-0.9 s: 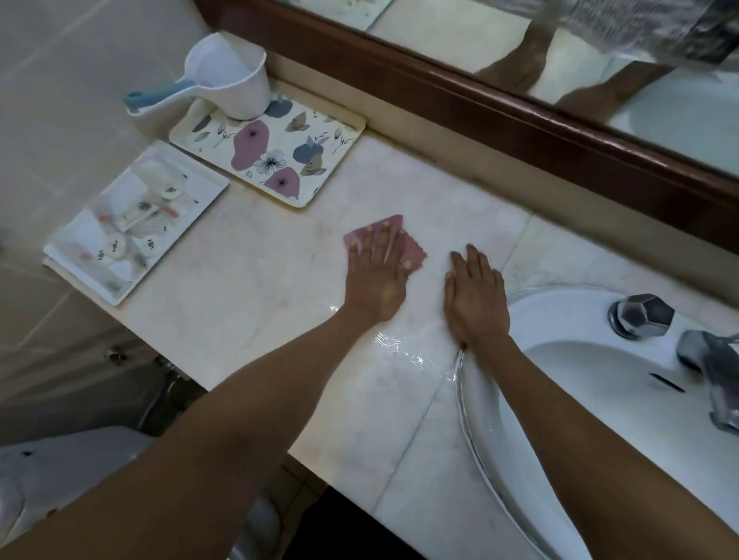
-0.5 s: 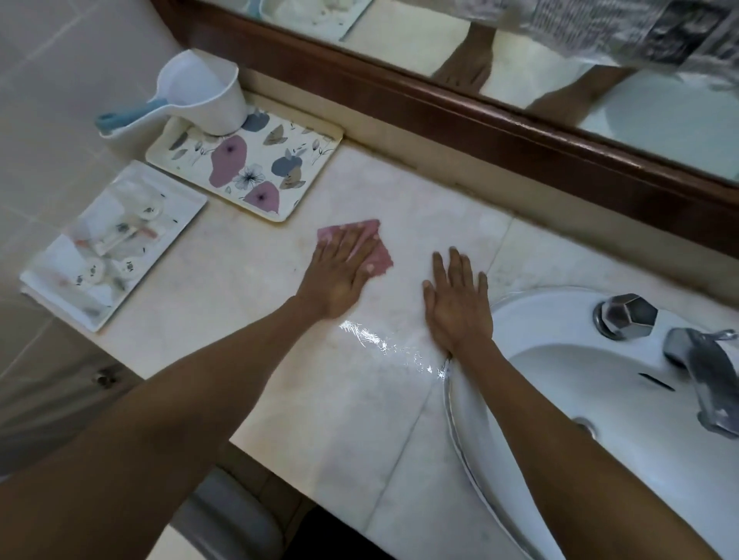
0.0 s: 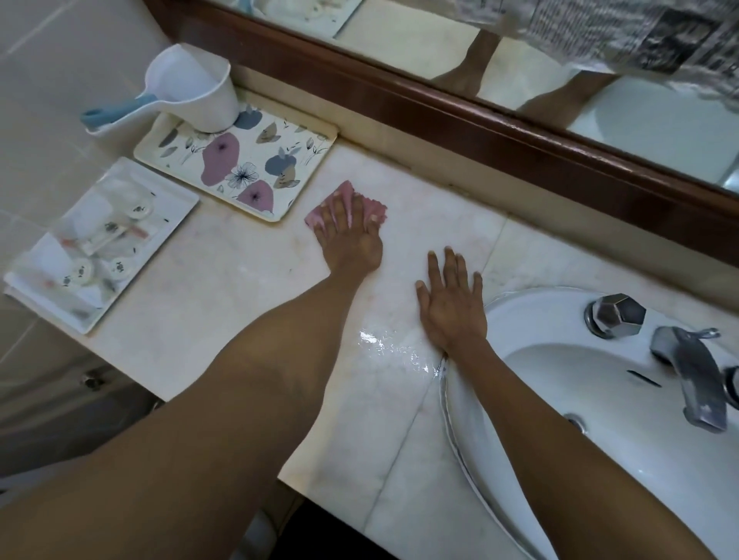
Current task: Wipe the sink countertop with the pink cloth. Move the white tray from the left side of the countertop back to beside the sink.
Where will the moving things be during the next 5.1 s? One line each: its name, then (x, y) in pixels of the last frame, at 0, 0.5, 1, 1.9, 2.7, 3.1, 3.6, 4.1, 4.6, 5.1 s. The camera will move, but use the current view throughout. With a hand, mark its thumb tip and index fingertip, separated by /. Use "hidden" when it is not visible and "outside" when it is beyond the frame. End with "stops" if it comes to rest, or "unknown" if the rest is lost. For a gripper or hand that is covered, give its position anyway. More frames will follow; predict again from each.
white tray of toiletries: (103, 244) (103, 244) (123, 243) (134, 274) (344, 293) (632, 468) outside outside outside outside
left hand: (368, 219)/(353, 196) (177, 249)/(188, 248) (42, 304)/(15, 309) (20, 322)/(9, 296) (224, 312)/(218, 253) (513, 459)/(526, 376) outside outside outside outside
right hand: (425, 283)/(436, 254) (330, 252)/(333, 243) (163, 244)/(176, 235) (134, 250)/(168, 216) (389, 322)/(464, 280) outside outside outside outside outside

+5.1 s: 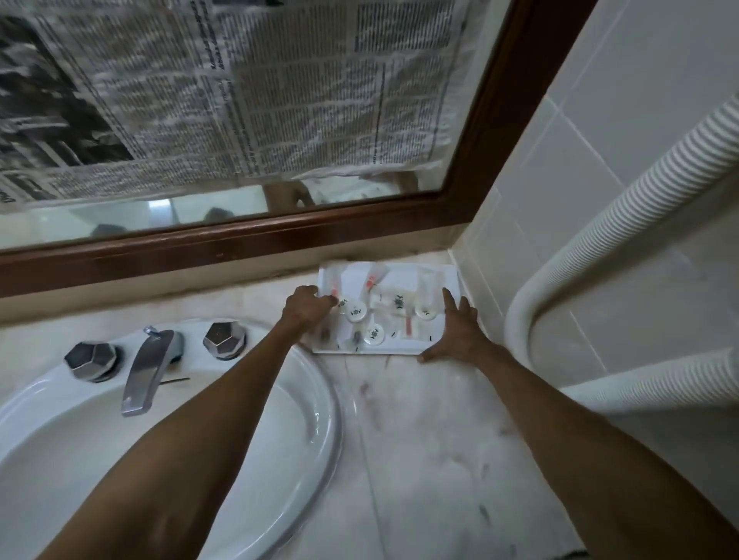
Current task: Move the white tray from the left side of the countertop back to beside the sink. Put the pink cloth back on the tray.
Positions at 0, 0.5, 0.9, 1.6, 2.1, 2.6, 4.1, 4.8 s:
white tray of toiletries: (387, 308) (396, 295) (399, 292) (399, 292) hidden hidden hidden hidden
left hand: (337, 292)/(321, 300) (351, 294)/(337, 302) (326, 304)/(315, 290) outside outside outside outside outside
right hand: (414, 361)/(447, 287) (431, 336)/(451, 288) (404, 331)/(417, 290) outside/(4, 426) outside outside outside outside

